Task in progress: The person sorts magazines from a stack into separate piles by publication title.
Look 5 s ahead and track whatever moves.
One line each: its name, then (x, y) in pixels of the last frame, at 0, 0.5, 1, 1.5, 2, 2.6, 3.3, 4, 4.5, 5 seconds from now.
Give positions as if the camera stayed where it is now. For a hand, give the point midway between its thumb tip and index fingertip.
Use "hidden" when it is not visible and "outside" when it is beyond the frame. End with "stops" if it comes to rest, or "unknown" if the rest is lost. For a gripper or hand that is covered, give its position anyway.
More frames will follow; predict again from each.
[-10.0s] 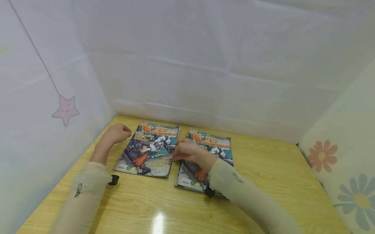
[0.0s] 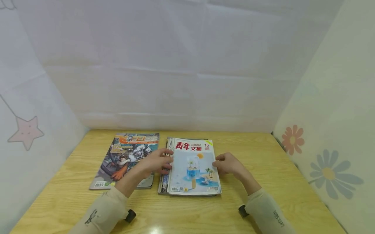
white magazine with popsicle cover: (195, 165) (196, 165) (197, 166) (199, 166) (210, 160) (234, 159) (248, 159) stops
left hand: (168, 156) (167, 153) (172, 155) (174, 157) (184, 152) (209, 152) (223, 154) (222, 154) (207, 153) (189, 156)
right hand: (209, 162) (209, 162) (210, 160) (212, 159) (223, 154) (245, 151) (258, 152) (260, 155) (243, 149) (218, 155)

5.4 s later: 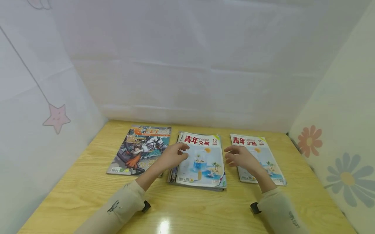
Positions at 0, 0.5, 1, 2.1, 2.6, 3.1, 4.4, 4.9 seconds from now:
white magazine with popsicle cover and creased corner: (201, 159) (201, 159) (200, 158) (202, 158) (204, 156) (209, 155) (255, 155) (258, 157)
left hand: (185, 151) (178, 151) (177, 152) (179, 152) (180, 151) (185, 149) (231, 151) (234, 154)
right hand: (221, 153) (217, 158) (217, 159) (218, 162) (220, 159) (225, 155) (268, 153) (271, 155)

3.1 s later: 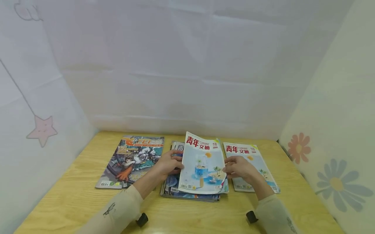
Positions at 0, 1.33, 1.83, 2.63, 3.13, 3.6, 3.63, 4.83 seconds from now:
white magazine with popsicle cover and creased corner: (203, 164) (249, 162) (251, 165) stops
left hand: (179, 159) (225, 159) (228, 162) (226, 159) (218, 159) (194, 163) (192, 163) (170, 156)
right hand: (219, 164) (261, 160) (264, 162) (263, 152) (245, 149) (229, 155) (228, 155) (211, 169)

